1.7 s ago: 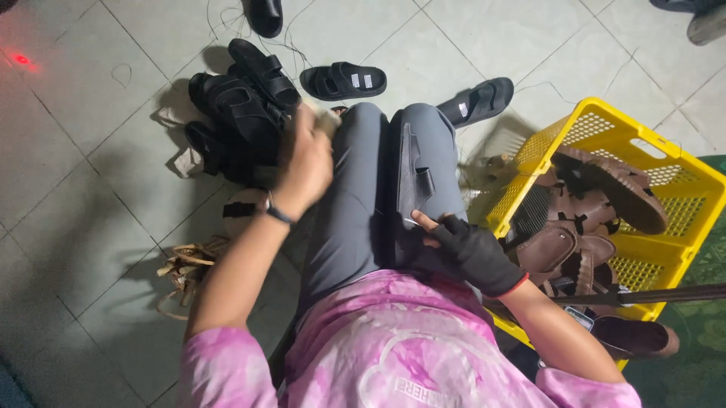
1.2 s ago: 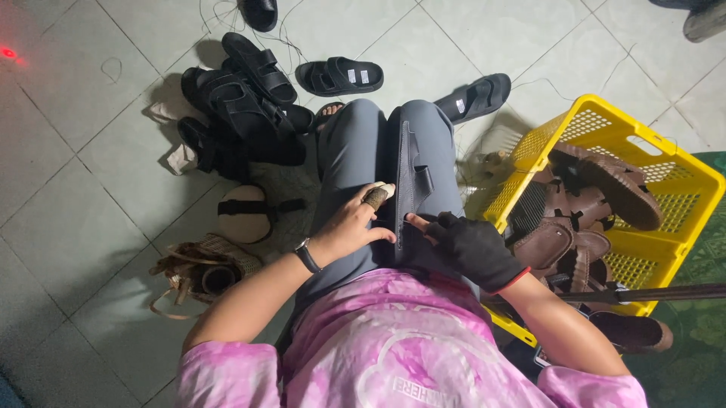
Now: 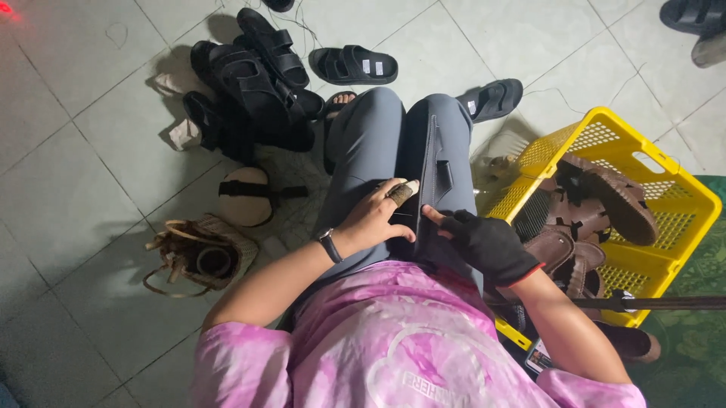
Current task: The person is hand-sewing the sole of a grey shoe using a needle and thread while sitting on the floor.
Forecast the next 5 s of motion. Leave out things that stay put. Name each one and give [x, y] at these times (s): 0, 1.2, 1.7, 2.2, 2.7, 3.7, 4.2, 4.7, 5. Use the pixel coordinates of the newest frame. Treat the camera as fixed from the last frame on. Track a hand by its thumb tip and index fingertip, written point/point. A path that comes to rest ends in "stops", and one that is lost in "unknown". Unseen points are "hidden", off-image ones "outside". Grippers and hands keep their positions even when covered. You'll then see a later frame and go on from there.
sewing awl needle: [417, 215] [455, 211] [434, 238] [432, 230] [429, 222] [437, 241] [424, 231] [431, 220] [429, 218]
thin sewing thread: hidden [441, 218] hidden hidden hidden hidden [406, 185] hidden hidden
left hand: [418, 243]/[412, 191] [421, 236]/[415, 200] [416, 225]/[405, 229] [418, 236]/[408, 237] [422, 235]/[411, 237] [396, 237]/[376, 231] [401, 103]/[415, 119] [417, 241]/[417, 176] [419, 244]/[416, 181]
right hand: [439, 234]/[429, 212] [480, 253]/[454, 211] [452, 259]/[441, 236] [493, 208]/[490, 201] [450, 245]/[446, 229] [438, 245]/[437, 213] [425, 233]/[428, 201] [444, 237]/[433, 210] [443, 234]/[429, 212]

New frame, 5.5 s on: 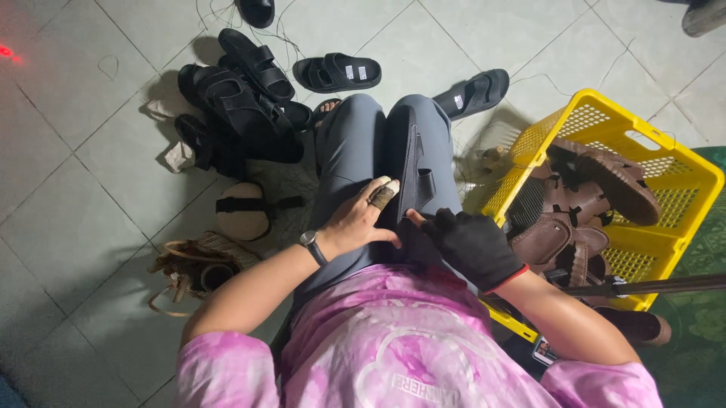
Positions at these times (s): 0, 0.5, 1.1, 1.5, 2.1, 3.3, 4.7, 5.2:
sewing awl needle: [408, 216] [397, 223] [395, 226] [434, 221] [405, 225] [395, 225] [426, 220] [419, 235]
left hand: [398, 241]/[396, 186] [396, 259]/[389, 201] [391, 229]/[379, 229] [391, 236]/[387, 215] [391, 247]/[393, 190] [387, 235]/[385, 212] [399, 245]/[386, 246] [405, 248]/[392, 246]
right hand: [429, 232]/[416, 217] [410, 253]/[406, 222] [410, 247]/[406, 220] [455, 254]/[442, 232] [425, 241]/[407, 222] [411, 249]/[410, 227] [452, 238]/[459, 235] [430, 248]/[431, 237]

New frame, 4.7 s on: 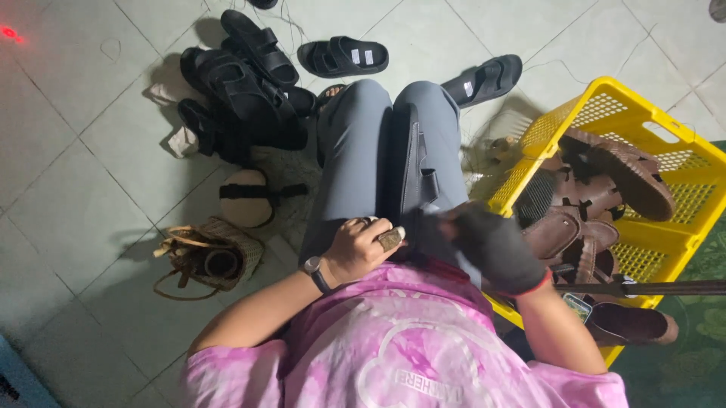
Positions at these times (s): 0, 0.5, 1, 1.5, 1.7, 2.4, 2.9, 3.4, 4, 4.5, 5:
sewing awl needle: [431, 214] [423, 229] [423, 234] [422, 238] [433, 228] [413, 214] [411, 212] [408, 208] [398, 208] [413, 223] [417, 221]
left hand: [402, 239]/[389, 240] [408, 243]/[394, 241] [397, 245]/[377, 231] [390, 196]/[402, 194] [392, 149]/[409, 164] [407, 240]/[396, 173] [405, 239]/[396, 180] [406, 240]/[402, 178] [390, 211]/[386, 202] [392, 230]/[396, 213] [399, 232]/[389, 218]
right hand: [457, 234]/[464, 231] [434, 243]/[435, 231] [563, 167]/[577, 149] [422, 248]/[421, 222] [420, 235]/[420, 230] [429, 232]/[414, 207] [431, 229]/[415, 210] [414, 238]/[410, 206] [415, 234]/[412, 211] [445, 256]/[436, 237] [433, 237]/[434, 228]

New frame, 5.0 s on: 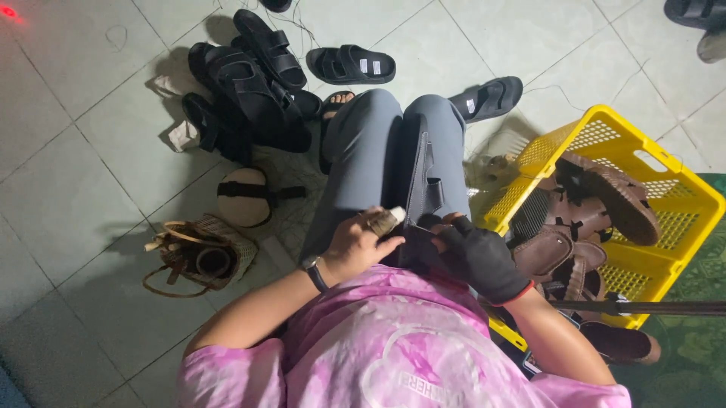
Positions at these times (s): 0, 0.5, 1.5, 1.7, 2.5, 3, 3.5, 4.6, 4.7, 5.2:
sewing awl needle: [422, 229] [419, 232] [421, 230] [424, 229] [435, 224] [422, 216] [418, 214] [407, 215] [416, 215] [436, 220]
thin sewing thread: hidden [400, 224] [400, 223] [400, 216] [398, 188] hidden hidden hidden hidden hidden
left hand: [405, 239]/[396, 225] [404, 236]/[394, 246] [407, 241]/[394, 247] [401, 245]/[379, 244] [400, 105]/[417, 124] [407, 235]/[405, 174] [409, 244]/[404, 182] [396, 220]/[400, 204] [397, 212]/[399, 204] [409, 236]/[403, 232]
right hand: [437, 245]/[438, 237] [452, 230]/[453, 223] [447, 245]/[448, 237] [555, 190]/[559, 174] [426, 238]/[422, 232] [435, 237]/[423, 210] [439, 232]/[420, 208] [436, 234]/[420, 209] [453, 246]/[433, 210] [445, 241]/[444, 236]

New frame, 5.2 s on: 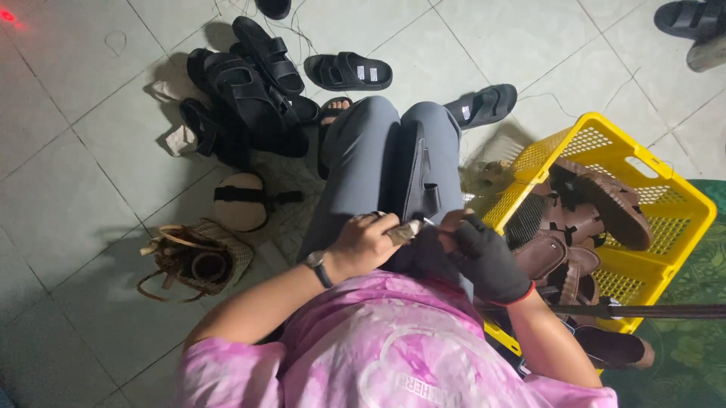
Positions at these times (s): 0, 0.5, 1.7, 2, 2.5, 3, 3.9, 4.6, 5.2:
sewing awl needle: [431, 223] hidden [434, 220] [417, 214] [415, 211] [407, 216] [410, 218] [449, 211] [425, 219]
left hand: [405, 240]/[399, 235] [400, 244]/[380, 233] [357, 110]/[354, 103] [410, 242]/[404, 179] [408, 242]/[401, 183] [405, 237]/[398, 190] [378, 224]/[394, 218] [399, 212]/[399, 201] [413, 231]/[402, 237]
right hand: [440, 244]/[439, 239] [545, 198]/[558, 188] [436, 233]/[432, 210] [432, 231]/[424, 213] [434, 228]/[418, 209] [421, 231]/[412, 208] [418, 235]/[413, 203] [477, 265]/[456, 220] [439, 240]/[439, 229]

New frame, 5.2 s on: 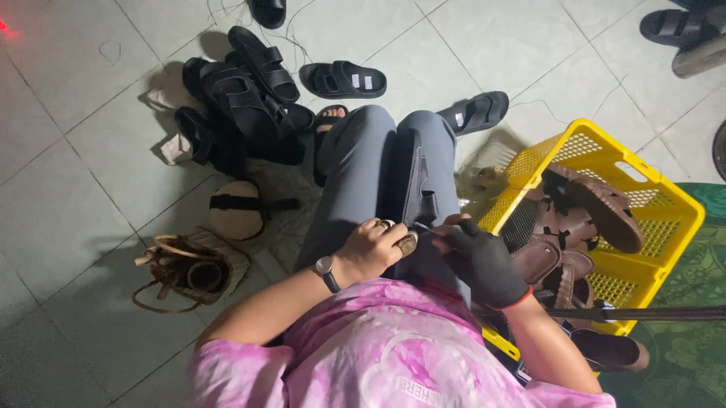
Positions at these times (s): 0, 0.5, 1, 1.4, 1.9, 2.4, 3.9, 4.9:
dark grey strap sandal: [415, 196] [410, 205] [412, 208] [411, 203] [408, 210] [415, 205] stops
sewing awl needle: [423, 227] [427, 233] [431, 238] [431, 224] [414, 220] [414, 216] [418, 232] [466, 203]
thin sewing thread: [435, 222] [438, 216] [404, 216] [392, 184] hidden hidden hidden [390, 214]
left hand: [411, 239]/[401, 244] [397, 245]/[376, 224] [391, 186]/[399, 205] [386, 101]/[395, 119] [406, 251]/[400, 185] [407, 246]/[403, 190] [390, 244]/[398, 221] [386, 237]/[359, 225]
right hand: [437, 247]/[437, 236] [522, 213]/[535, 202] [428, 246]/[426, 236] [423, 238]/[420, 227] [425, 238]/[420, 222] [436, 238]/[419, 213] [448, 259]/[434, 236] [465, 235]/[463, 205]

